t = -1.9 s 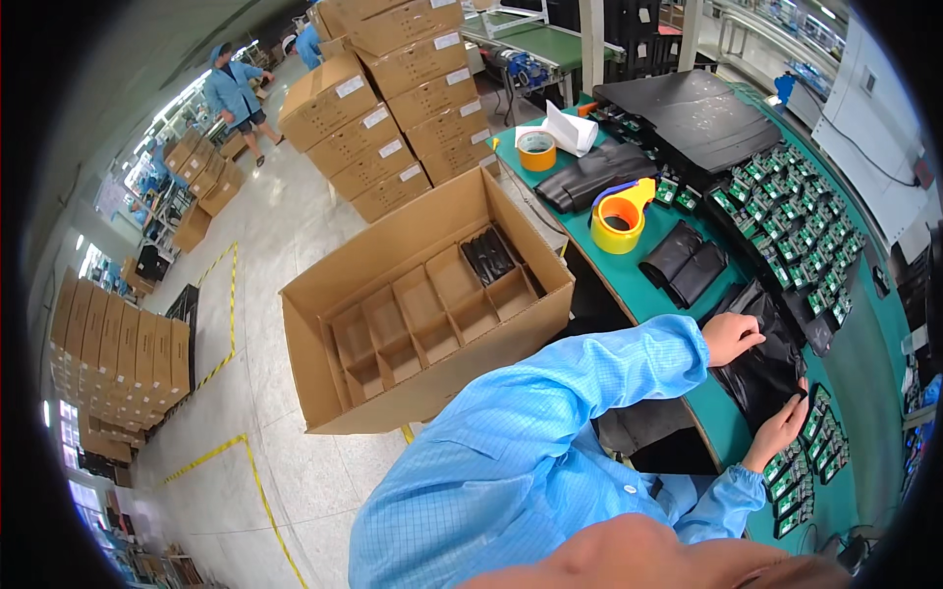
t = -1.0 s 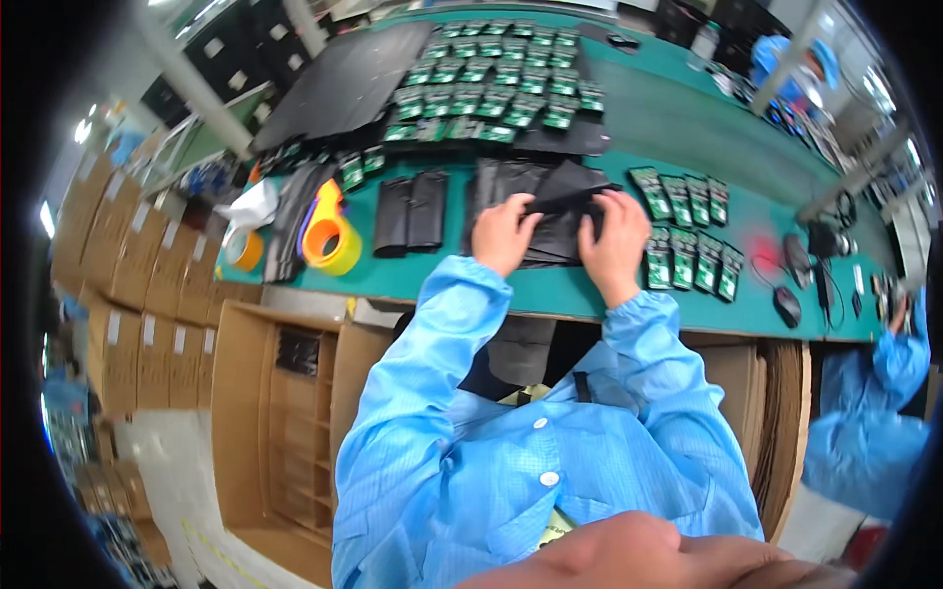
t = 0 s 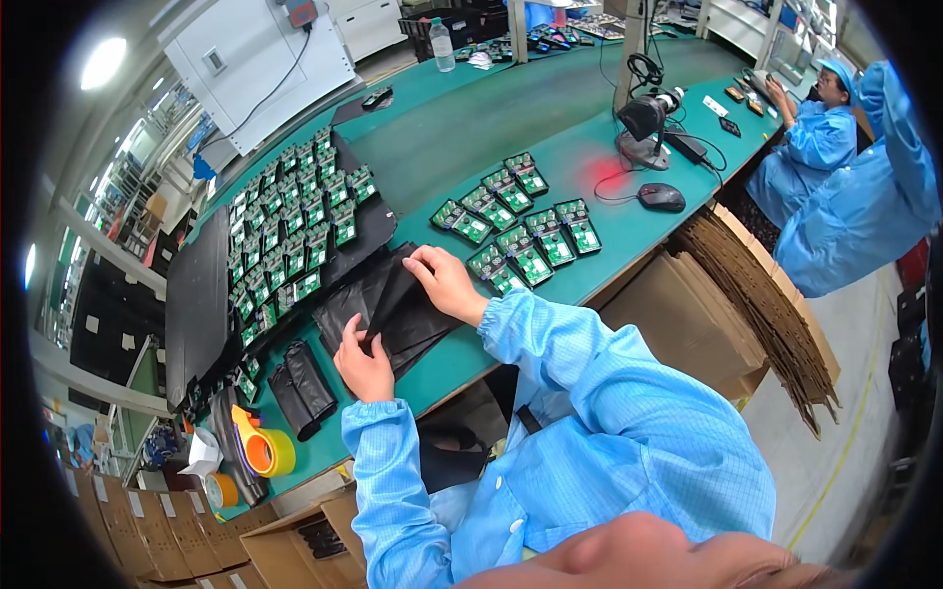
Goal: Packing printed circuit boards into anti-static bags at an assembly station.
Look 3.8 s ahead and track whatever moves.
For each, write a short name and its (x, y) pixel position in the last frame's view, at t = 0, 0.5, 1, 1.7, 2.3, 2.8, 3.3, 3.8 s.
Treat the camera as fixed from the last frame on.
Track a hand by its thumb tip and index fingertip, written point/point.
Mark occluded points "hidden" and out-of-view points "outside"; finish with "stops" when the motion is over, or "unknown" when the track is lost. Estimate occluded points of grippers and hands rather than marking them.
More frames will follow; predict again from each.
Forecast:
right hand: (406, 265)/(414, 269) (414, 271)/(418, 259) (389, 340)/(388, 294) (391, 348)/(380, 301) stops

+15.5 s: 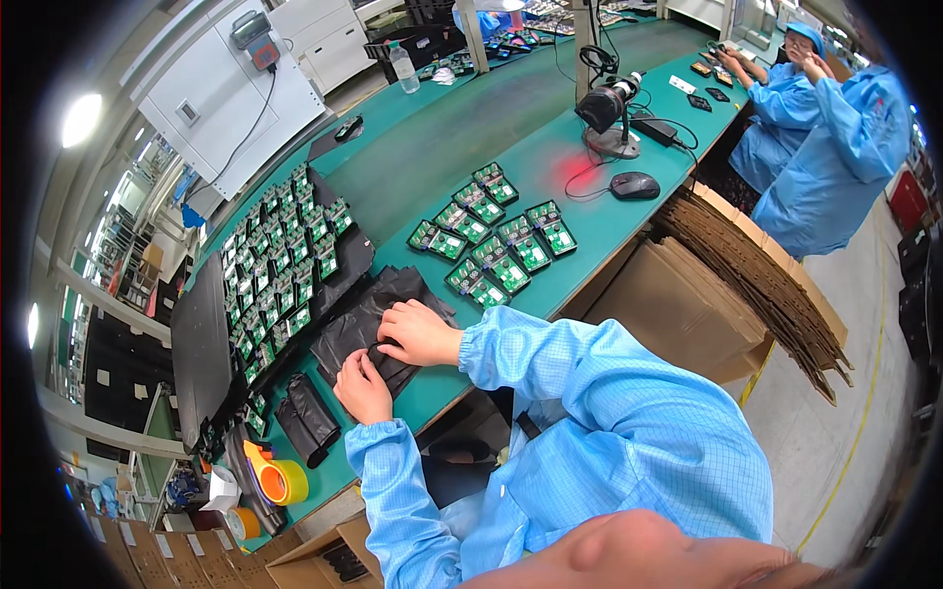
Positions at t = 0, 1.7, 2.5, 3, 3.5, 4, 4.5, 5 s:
black anti-static bag: (379, 325) (379, 325) (378, 336) (383, 338) (386, 313) (390, 310) (380, 317) (378, 316)
left hand: (364, 357)/(363, 354) (365, 357)/(363, 353) (367, 354)/(367, 351) (368, 356)/(358, 351) (392, 326)/(384, 334) stops

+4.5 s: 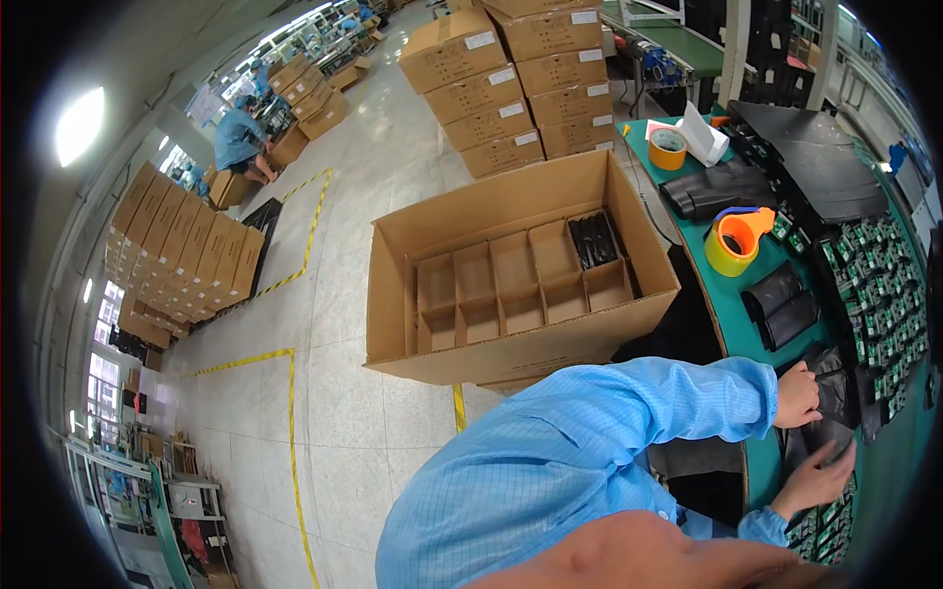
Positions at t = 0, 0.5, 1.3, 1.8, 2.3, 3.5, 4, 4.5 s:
right hand: (836, 442)/(853, 443) (798, 424)/(824, 408) (812, 435)/(838, 438) unknown

